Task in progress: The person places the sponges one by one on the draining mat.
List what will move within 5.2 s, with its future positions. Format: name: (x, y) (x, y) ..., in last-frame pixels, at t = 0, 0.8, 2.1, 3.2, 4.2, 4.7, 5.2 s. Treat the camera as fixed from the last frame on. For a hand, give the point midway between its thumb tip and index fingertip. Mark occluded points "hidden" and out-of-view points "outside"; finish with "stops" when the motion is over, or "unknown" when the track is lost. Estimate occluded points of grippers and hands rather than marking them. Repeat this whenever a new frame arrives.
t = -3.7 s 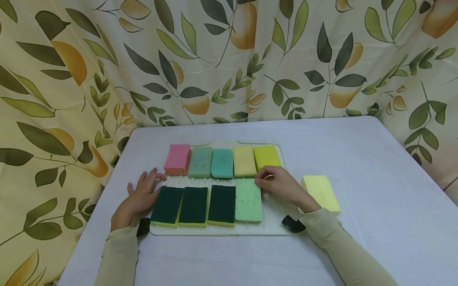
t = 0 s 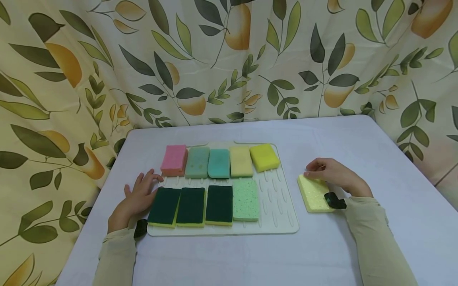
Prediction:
pale yellow textured sponge: (316, 193) (316, 193) (313, 179) (295, 175) (274, 190) (273, 194) hidden
right hand: (313, 172) (313, 176) (319, 162) (308, 157) (285, 171) (284, 176) unknown

